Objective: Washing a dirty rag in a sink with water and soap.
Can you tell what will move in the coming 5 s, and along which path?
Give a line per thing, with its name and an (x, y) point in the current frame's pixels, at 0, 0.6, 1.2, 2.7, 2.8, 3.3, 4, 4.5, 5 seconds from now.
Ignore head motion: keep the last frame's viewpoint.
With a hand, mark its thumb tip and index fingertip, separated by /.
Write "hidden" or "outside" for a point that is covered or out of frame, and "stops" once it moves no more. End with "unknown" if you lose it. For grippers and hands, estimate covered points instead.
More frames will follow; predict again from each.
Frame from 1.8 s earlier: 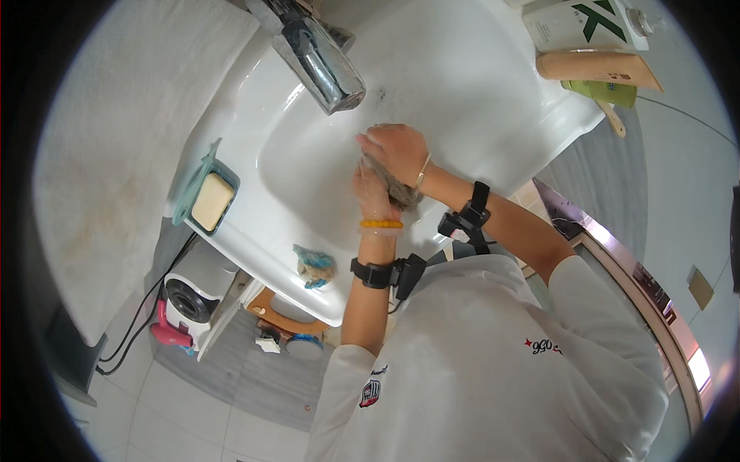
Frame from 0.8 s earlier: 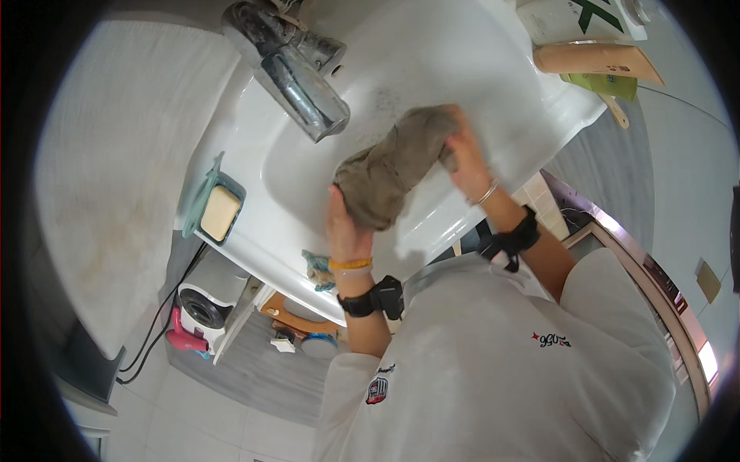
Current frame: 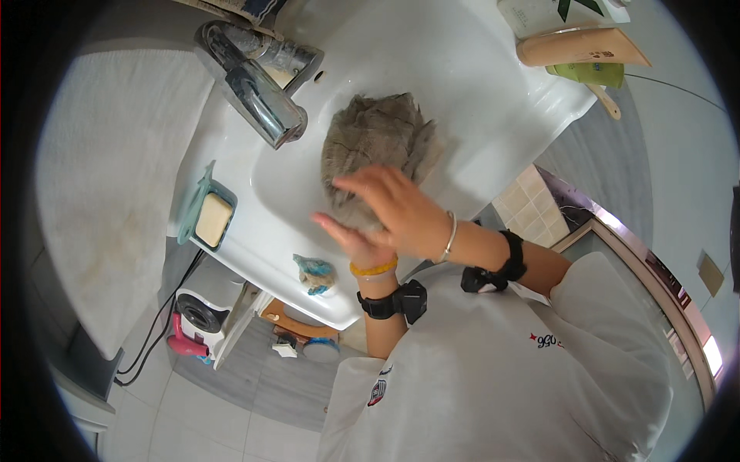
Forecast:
gray-brown striped rag: (375, 144) (376, 171) (348, 163) (362, 163) (350, 185) (356, 194) (318, 244) (324, 262) (316, 271)
left hand: (315, 212)/(343, 173) (317, 206)/(336, 175) (359, 171)/(366, 155) (321, 181)/(342, 160) (319, 186)/(340, 164) (320, 187)/(343, 168) (329, 254)/(294, 244) (334, 239)/(314, 247) (329, 244)/(316, 250)
right hand: (371, 210)/(354, 177) (409, 119)/(385, 123) (353, 193)/(345, 170) (371, 136)/(373, 112) (351, 190)/(348, 168) (340, 177)/(351, 163) (333, 206)/(295, 210) (308, 250)/(304, 247) (303, 263)/(304, 257)

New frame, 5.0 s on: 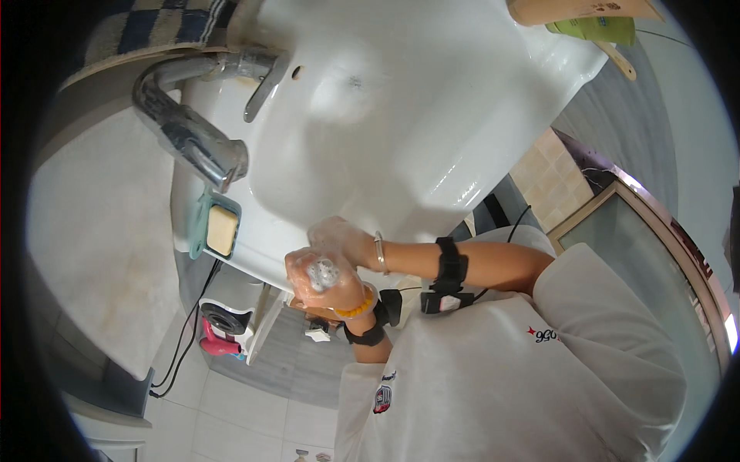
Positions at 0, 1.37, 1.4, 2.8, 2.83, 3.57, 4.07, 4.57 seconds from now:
gray-brown striped rag: (323, 270) (334, 73) (333, 74) (335, 152) (334, 148) (327, 157) (351, 113) (366, 132)
chrome faucet lever: (265, 89) (283, 98) (283, 98) (280, 89) stops
left hand: (330, 245)/(317, 253) (300, 101)/(314, 84) (300, 102)/(314, 86) (318, 140)/(346, 118) (320, 137)/(348, 117) (311, 143)/(338, 122) (318, 127)/(342, 115) (337, 137)/(324, 119)
right hand: (312, 262)/(313, 255) (340, 97)/(322, 95) (330, 104)/(317, 102) (327, 211)/(319, 186) (324, 210)/(318, 187) (318, 190)/(308, 149) (317, 144)/(321, 128) (392, 101)/(375, 108)

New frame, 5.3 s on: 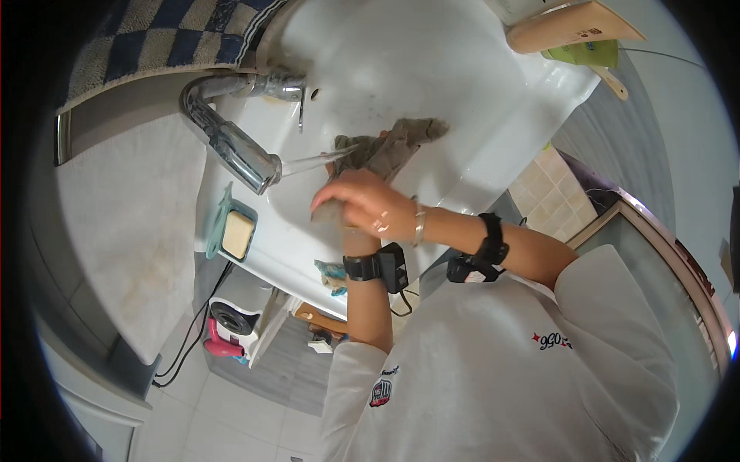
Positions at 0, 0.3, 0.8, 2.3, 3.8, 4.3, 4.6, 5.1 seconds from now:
gray-brown striped rag: (379, 155) (364, 165) (376, 138) (365, 159) (357, 167) (345, 162) (352, 183) (323, 214)
left hand: (333, 157)/(351, 142) (341, 154)/(358, 138) (307, 170)/(327, 151) (328, 183)/(339, 156) (367, 152)/(336, 176) (331, 172)/(314, 166) (268, 212)/(275, 215) (235, 246)/(257, 235)
right hand: (340, 212)/(322, 200) (344, 144)/(353, 125) (414, 93)/(414, 92) (387, 127)/(372, 113) (363, 145)/(362, 135) (354, 133)/(353, 121) (370, 121)/(359, 107) (355, 186)/(339, 168)

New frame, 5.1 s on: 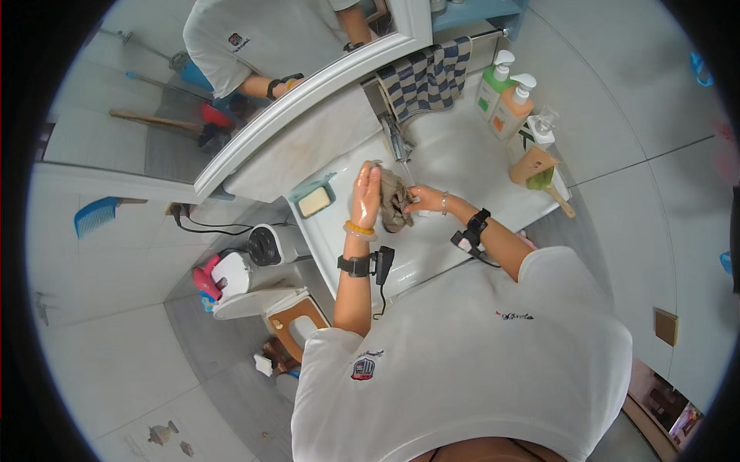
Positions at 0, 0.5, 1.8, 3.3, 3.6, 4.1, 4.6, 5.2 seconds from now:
gray-brown striped rag: (393, 201) (407, 192) (413, 205) (402, 190) (412, 183) (405, 200) (419, 203) (421, 199)
left hand: (376, 168)/(379, 175) (361, 188)/(356, 195) (399, 183)/(415, 183) (365, 184)/(379, 176) (365, 187)/(370, 186) (357, 193)/(354, 189) (378, 218)/(376, 214) (396, 191)/(408, 188)
right hand: (406, 209)/(403, 198) (442, 162)/(444, 163) (396, 186)/(400, 182) (440, 171)/(435, 173) (455, 149)/(446, 151) (441, 171)/(430, 174) (453, 182)/(449, 176) (389, 214)/(389, 208)

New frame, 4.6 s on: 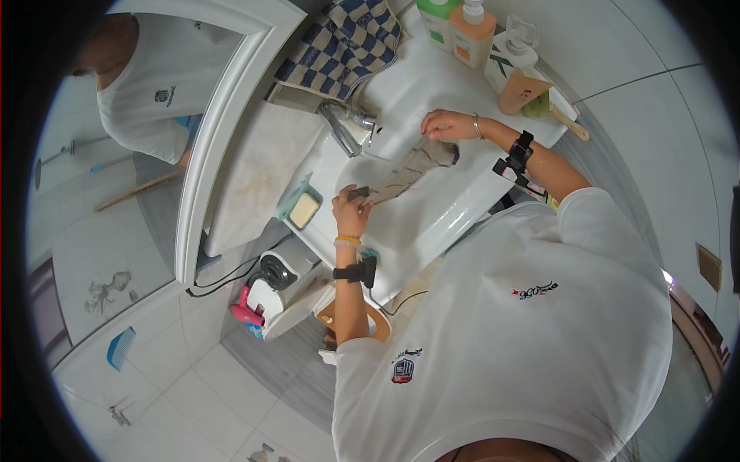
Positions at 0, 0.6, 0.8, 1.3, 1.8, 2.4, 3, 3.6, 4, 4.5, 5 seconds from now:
gray-brown striped rag: (407, 172) (406, 169) (405, 173) (410, 169) (404, 172) (397, 170) (378, 181) (392, 183) (387, 168) (404, 156) (404, 132)
left hand: (370, 205)/(367, 201) (377, 170)/(389, 160) (379, 164)/(393, 154) (374, 184)/(385, 171) (377, 169)/(390, 159) (375, 172)/(381, 163) (360, 175)/(377, 161) (372, 167)/(388, 160) (364, 169)/(376, 162) (367, 172)/(364, 167) (383, 177)/(384, 166)
right hand: (432, 141)/(427, 134) (375, 203)/(373, 196) (395, 150)/(397, 144) (367, 205)/(367, 199) (396, 144)/(403, 140) (415, 143)/(417, 133) (368, 197)/(365, 177) (375, 162)/(381, 153) (399, 177)/(382, 155) (415, 116)/(407, 110) (419, 63)/(413, 57)

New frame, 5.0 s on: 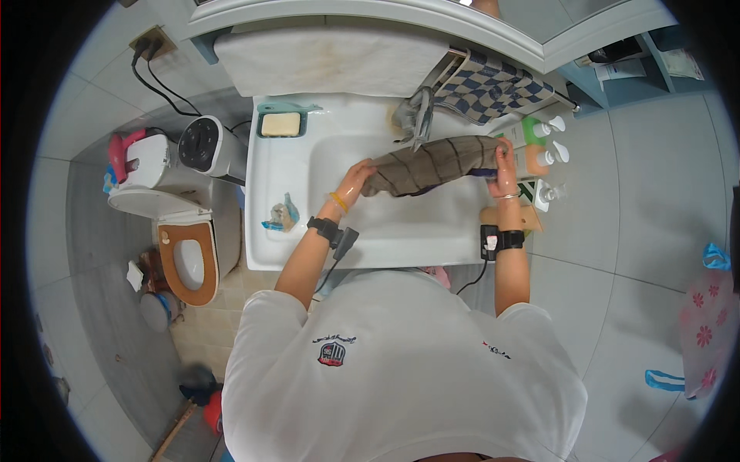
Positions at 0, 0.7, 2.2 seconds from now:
gray-brown striped rag: (431, 164) (395, 180) (386, 193)
left hand: (377, 172)/(380, 167) (384, 162)/(396, 158) (379, 169)/(395, 168)
right hand: (496, 147)/(495, 139) (396, 156)/(409, 151) (378, 168)/(388, 164)

